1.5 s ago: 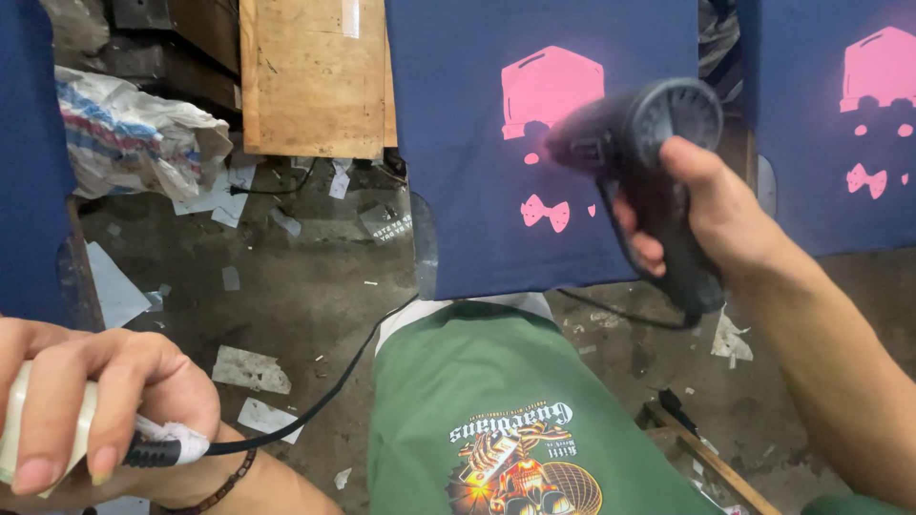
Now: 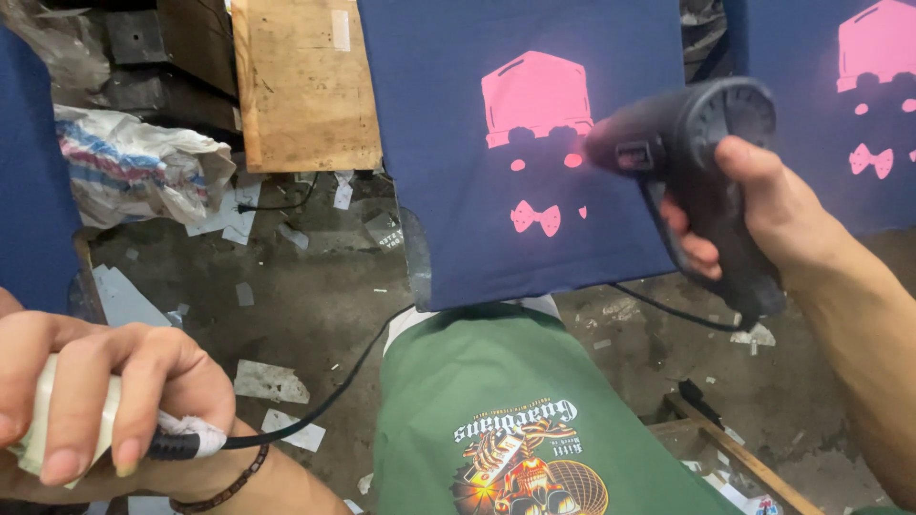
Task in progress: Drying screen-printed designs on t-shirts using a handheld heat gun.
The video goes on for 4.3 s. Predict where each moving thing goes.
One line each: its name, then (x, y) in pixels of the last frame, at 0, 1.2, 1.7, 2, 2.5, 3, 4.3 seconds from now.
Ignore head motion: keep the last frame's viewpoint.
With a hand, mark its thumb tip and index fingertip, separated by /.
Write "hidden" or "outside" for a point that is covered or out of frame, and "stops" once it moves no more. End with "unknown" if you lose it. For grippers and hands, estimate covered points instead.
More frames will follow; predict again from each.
black heat gun: (697, 164) (740, 108) (733, 107) (720, 106) (702, 90) (666, 90) (564, 85)
white power socket with plug: (74, 421) (82, 414) (103, 358) (102, 367) (99, 372) (90, 383) (56, 406)
left hand: (45, 447)/(2, 414) (11, 419)/outside (30, 361)/(9, 360) (36, 376)/(7, 374) (55, 402)/(18, 396) (69, 420)/(12, 411) (30, 448)/outside
right hand: (715, 145)/(671, 212) (783, 79)/(686, 137) (785, 72)/(684, 133) (770, 67)/(682, 139) (743, 53)/(680, 144) (685, 70)/(622, 145) (570, 57)/(528, 132)

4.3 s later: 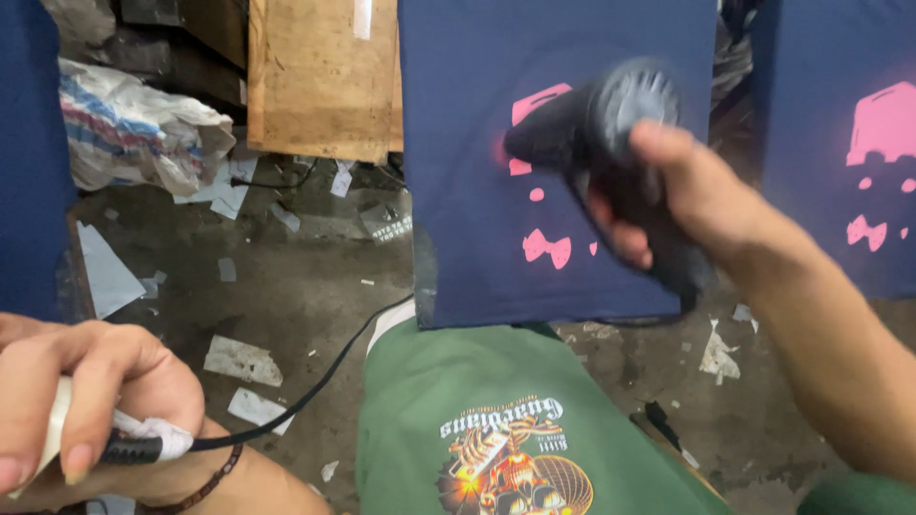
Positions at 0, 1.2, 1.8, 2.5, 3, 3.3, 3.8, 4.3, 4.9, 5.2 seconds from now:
black heat gun: (613, 150) (646, 127) (646, 73) (705, 111) (730, 193) (731, 175) (744, 117) (702, 76) (737, 177) (746, 117)
white power socket with plug: (63, 429) outside outside (8, 421) (32, 399) (57, 411) (54, 425) (54, 426) (65, 399) (69, 395)
left hand: (34, 475)/outside outside outside outside outside outside outside outside outside (4, 398)/(1, 285)
right hand: (629, 131)/(565, 183) (667, 95)/(627, 180) (653, 46)/(593, 120) (727, 87)/(657, 154) (770, 165)/(691, 216) (789, 141)/(696, 198) (803, 80)/(700, 132) (739, 42)/(659, 111) (783, 144)/(705, 219) (789, 80)/(685, 136)

